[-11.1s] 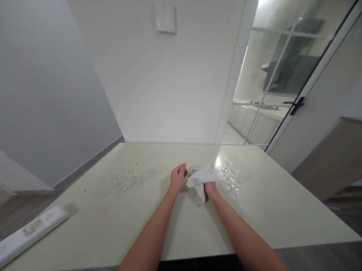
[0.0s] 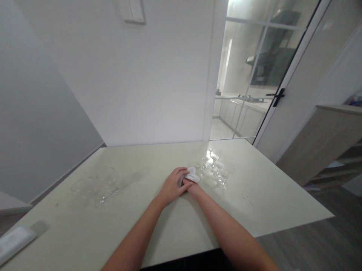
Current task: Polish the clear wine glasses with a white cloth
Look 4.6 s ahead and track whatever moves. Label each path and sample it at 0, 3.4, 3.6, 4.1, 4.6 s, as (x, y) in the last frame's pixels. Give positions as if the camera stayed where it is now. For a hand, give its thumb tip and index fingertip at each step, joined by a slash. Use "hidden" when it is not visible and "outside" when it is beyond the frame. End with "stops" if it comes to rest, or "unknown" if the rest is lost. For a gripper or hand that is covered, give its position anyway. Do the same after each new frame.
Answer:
white cloth: (192, 175) (193, 188) (192, 189) (179, 193) (179, 191)
left hand: (191, 182)/(190, 175) (164, 181)/(163, 175) (167, 182)/(167, 176) (161, 174)/(164, 179) (160, 174)/(161, 183)
right hand: (178, 175)/(176, 172) (180, 173)/(178, 171) (179, 174)/(177, 177) (176, 187)/(177, 174) (174, 187)/(178, 176)

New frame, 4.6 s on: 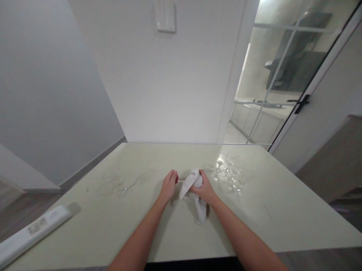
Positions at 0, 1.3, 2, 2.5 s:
clear wine glass: (188, 181) (186, 182) (190, 190) (190, 189)
right hand: (190, 186)/(193, 175) (194, 178)/(192, 175) (191, 193)/(191, 188) (190, 193)/(190, 188)

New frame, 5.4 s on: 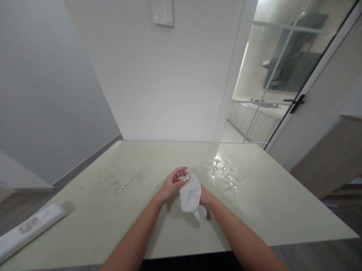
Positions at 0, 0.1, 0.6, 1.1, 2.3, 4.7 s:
white cloth: hidden (190, 196) (193, 182) (189, 191) (190, 193) hidden
clear wine glass: (187, 182) (186, 181) (181, 174) (183, 176) (183, 175) hidden
left hand: (186, 181)/(186, 170) (187, 180)/(185, 170) (166, 165)/(168, 162) (182, 175)/(177, 161) (184, 176)/(177, 162) (222, 187)/(220, 179)

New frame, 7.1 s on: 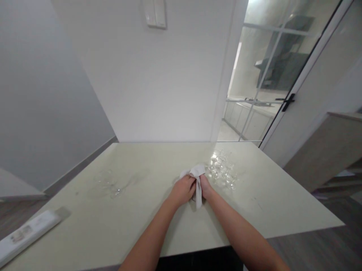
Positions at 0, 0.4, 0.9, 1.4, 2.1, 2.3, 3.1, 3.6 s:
white cloth: (196, 180) (193, 181) (193, 181) (193, 183) (193, 183) (192, 182) (192, 184) (195, 192)
clear wine glass: (108, 185) (108, 185) (174, 177) (186, 176) (185, 175) (184, 176) (187, 174) (190, 182)
left hand: (196, 184)/(199, 181) (132, 175)/(91, 178) (175, 180)/(175, 166) (178, 172)/(177, 176) (176, 169)/(179, 175) (174, 166)/(178, 174) (171, 166)/(174, 172) (176, 169)/(178, 178)
right hand: (193, 171)/(192, 176) (203, 168)/(190, 172) (197, 169)/(188, 172) (196, 170)/(193, 171) (194, 171)/(192, 171) (187, 181)/(188, 173) (193, 173)/(188, 175) (188, 182)/(187, 178)

